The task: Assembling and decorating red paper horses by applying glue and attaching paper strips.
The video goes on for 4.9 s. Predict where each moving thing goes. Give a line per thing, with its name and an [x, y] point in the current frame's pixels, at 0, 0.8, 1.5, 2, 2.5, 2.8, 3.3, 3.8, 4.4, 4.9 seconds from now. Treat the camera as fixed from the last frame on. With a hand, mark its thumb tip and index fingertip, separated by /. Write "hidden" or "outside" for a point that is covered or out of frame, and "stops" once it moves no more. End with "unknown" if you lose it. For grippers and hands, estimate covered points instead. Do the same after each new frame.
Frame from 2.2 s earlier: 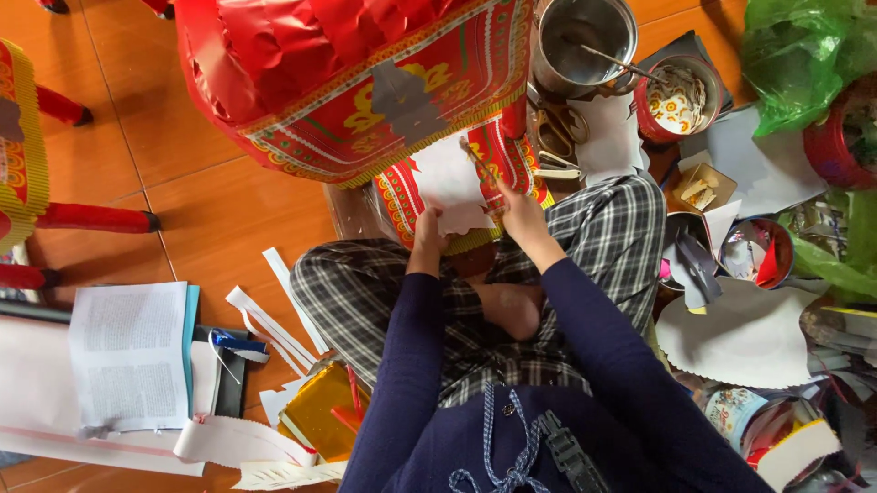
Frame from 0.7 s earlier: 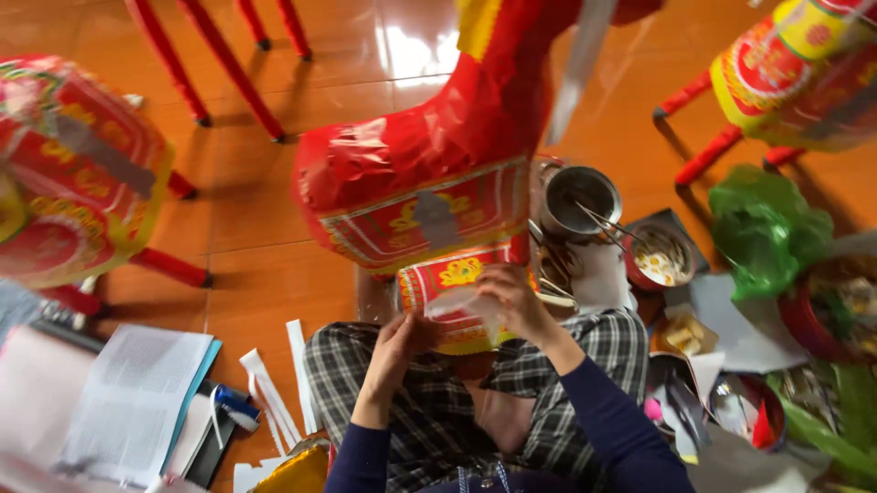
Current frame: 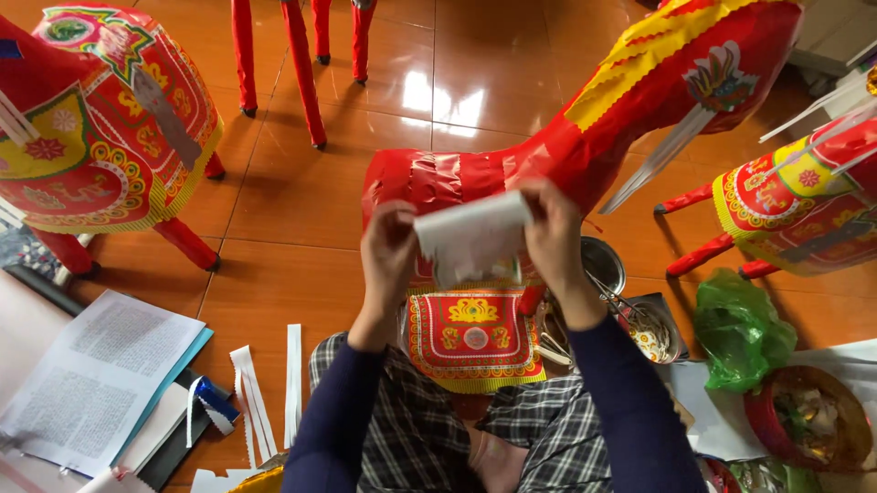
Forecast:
red paper horse: [480, 185] [480, 185] [480, 185] [480, 185] [480, 185] [480, 185] [480, 185] [489, 204] [487, 217] [491, 210]
pink and green paper saddle cutout: [473, 236] [455, 170] [453, 171] [456, 191] [453, 190] [456, 181] [457, 182] [464, 188] stops
left hand: [418, 228]/[413, 214] [418, 179]/[427, 160] [419, 176]/[421, 155] [419, 179]/[419, 152] [452, 187]/[430, 147] [448, 228]/[428, 154] [422, 234]/[411, 151] [391, 145]/[391, 125] [373, 124]/[356, 107] [513, 191]/[507, 139]
right hand: [517, 199]/[512, 190] [489, 168]/[485, 157] [483, 165]/[488, 159] [419, 126]/[426, 141] [451, 166]/[453, 137] [465, 212]/[483, 162] [495, 228]/[494, 179] [542, 370]/[538, 344] [567, 392]/[563, 383] [571, 387]/[568, 381]

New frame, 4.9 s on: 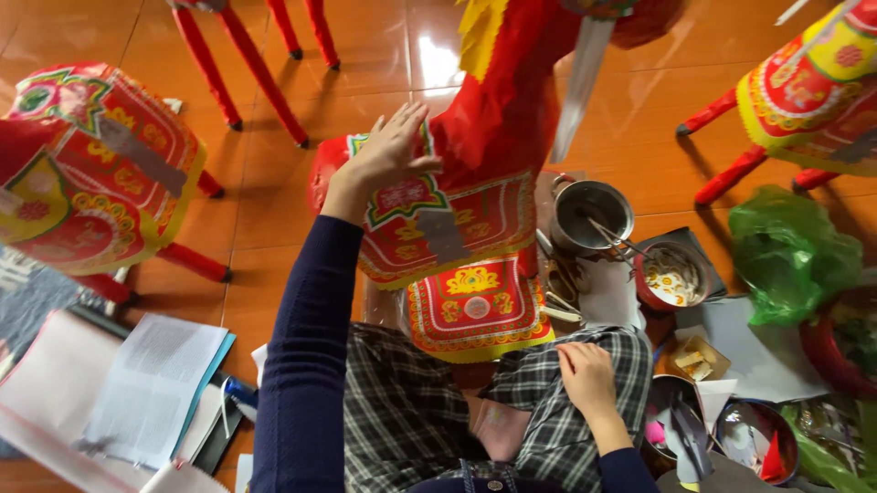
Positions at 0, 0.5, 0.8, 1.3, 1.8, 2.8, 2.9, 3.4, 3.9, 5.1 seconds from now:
red paper horse: [438, 185] [427, 193] [427, 193] [429, 196] [384, 140] [436, 191] [435, 191] [410, 201] [396, 255] [403, 243]
stack of printed pages with blue cover: [158, 388] [158, 388] [158, 388] [158, 388] [158, 388] [158, 388] [158, 388] [158, 388] [158, 388] [138, 392]
left hand: [439, 164]/[425, 108] [438, 292]/[442, 276] [381, 313]/[367, 297] [401, 280]/[376, 259] [403, 267]/[382, 257] [414, 288]/[439, 295] [406, 288]/[439, 299] [345, 352]/[357, 341] outside [107, 454]/[92, 460]
right hand: [560, 353]/[558, 347] [555, 349]/[554, 346] [530, 300]/[539, 279] [506, 261]/[525, 230] [491, 239]/[503, 197] [476, 309]/[495, 269] [474, 302]/[493, 268] [462, 300]/[497, 271] [432, 330]/[448, 313] outside/[445, 457]

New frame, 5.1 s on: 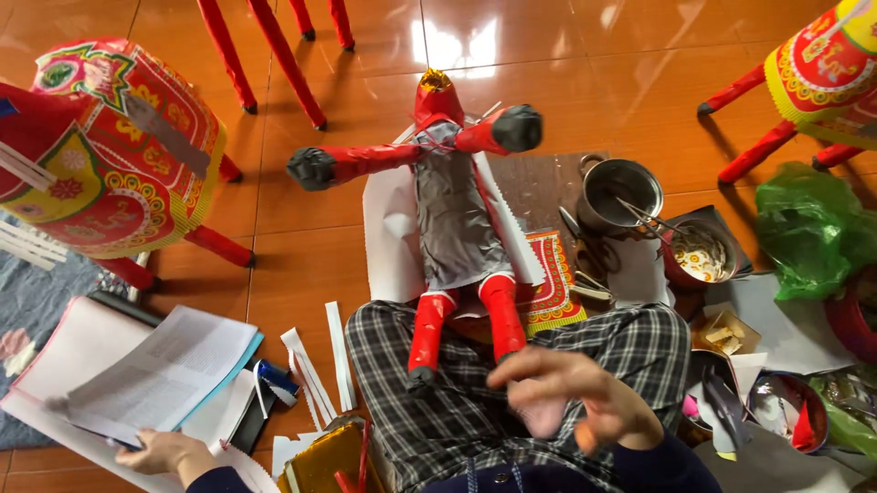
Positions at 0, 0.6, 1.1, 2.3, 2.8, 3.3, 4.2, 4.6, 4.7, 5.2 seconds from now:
stack of printed pages with blue cover: [162, 373] [208, 329] [253, 414] outside outside [83, 447] [288, 373] stops
single printed paper sheet: hidden hidden hidden [407, 383] [461, 368] [504, 355] [606, 436] [532, 363] [510, 356] [616, 366]
left hand: [138, 433]/[123, 439] [105, 417]/[92, 406] [139, 448]/[134, 435] outside/[334, 448] outside [121, 469]/outside [551, 389]/[563, 377] [496, 368]/[518, 355] [500, 358]/[514, 339] [567, 363]/[582, 360]
right hand: [592, 443]/[518, 404] [506, 480]/[493, 488] [405, 450]/[404, 448] [418, 323]/[425, 314] unknown

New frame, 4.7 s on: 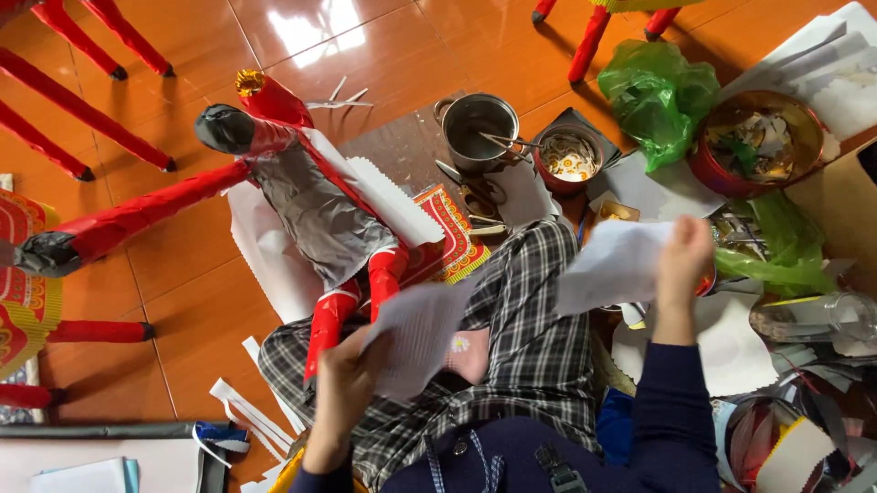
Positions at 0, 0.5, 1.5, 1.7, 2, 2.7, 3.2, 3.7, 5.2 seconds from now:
single printed paper sheet: [418, 336] [515, 304] [499, 342] [512, 369] [482, 322] [498, 309] [473, 291] [479, 308] hidden
left hand: [396, 347]/[403, 323] [479, 316]/[492, 308] [493, 333]/[492, 332] [490, 336]/[498, 334] [446, 312]/[455, 301] [512, 328]/[488, 287] [463, 284]/[458, 267] [478, 310]/[486, 310] [357, 277]/[359, 277]
right hand: [679, 220]/[672, 228] [577, 229]/[557, 224] [488, 316]/[499, 320] [503, 313]/[493, 318] [678, 239]/[676, 238] [536, 251]/[536, 249] [495, 295]/[499, 284] [492, 322]/[485, 292] [386, 359]/[373, 325]

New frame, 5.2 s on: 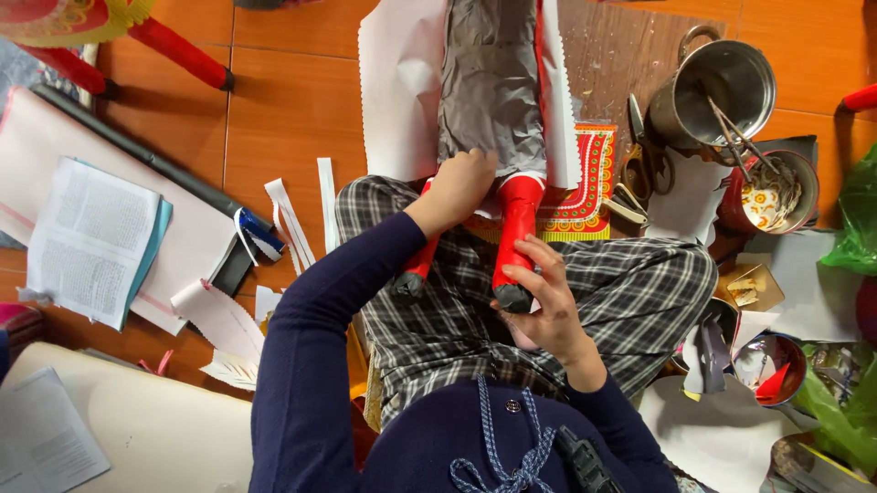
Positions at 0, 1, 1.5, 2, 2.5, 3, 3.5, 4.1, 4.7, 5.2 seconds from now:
red paper horse: [491, 89] [503, 77] [503, 73] [511, 70] [498, 72] [474, 65] [468, 86] stops
bundle of scalloped paper strips: [219, 318] [219, 318] [219, 318] [219, 318] [219, 318] [219, 318] [219, 318] [226, 310] [202, 312] [234, 316]
left hand: [476, 172]/[478, 174] [480, 189]/[486, 178] [473, 181]/[478, 179] [496, 170]/[497, 176] [469, 192]/[482, 172] [163, 314]/[161, 312] [203, 335]/[194, 331] [224, 304]/[188, 321] [202, 310]/[191, 310] unknown
right hand: [488, 300]/[504, 267] [507, 313]/[519, 274] [526, 314]/[529, 268] [526, 307]/[535, 265] [509, 301]/[531, 254] [528, 280]/[525, 249] [432, 354]/[415, 325] [433, 339]/[424, 309] [433, 337]/[423, 308] [408, 366]/[388, 339]

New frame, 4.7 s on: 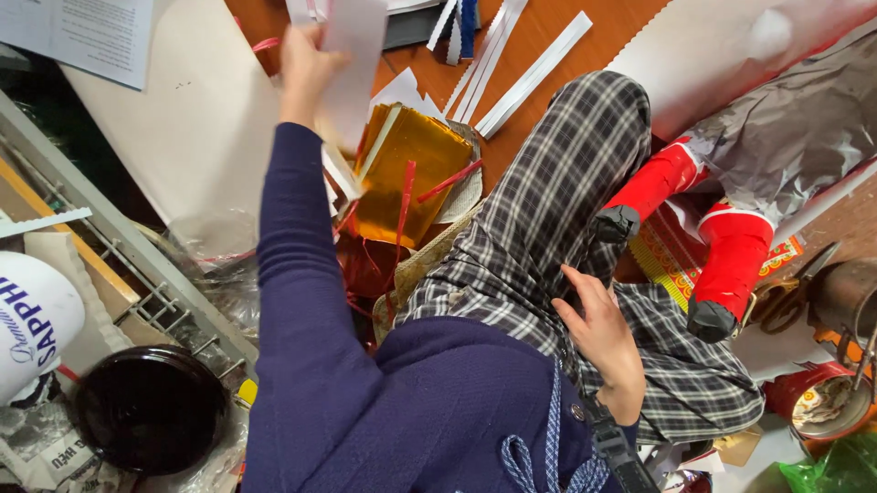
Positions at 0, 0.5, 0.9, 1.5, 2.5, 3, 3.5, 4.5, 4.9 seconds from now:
bundle of scalloped paper strips: [349, 62] [416, 111] [496, 171] [515, 184] [320, 56] [339, 66] stops
single scalloped paper strip: hidden hidden hidden hidden [543, 301] [603, 381] [647, 439] [641, 381] [658, 318]
right hand: [558, 300]/[563, 268] [539, 312]/[538, 273] [507, 253]/[560, 206] [549, 244]/[538, 246] [582, 293]/[567, 300] [624, 373]/[610, 358] [698, 449]/[682, 436] [718, 461]/[711, 453] [819, 399]/[835, 396]

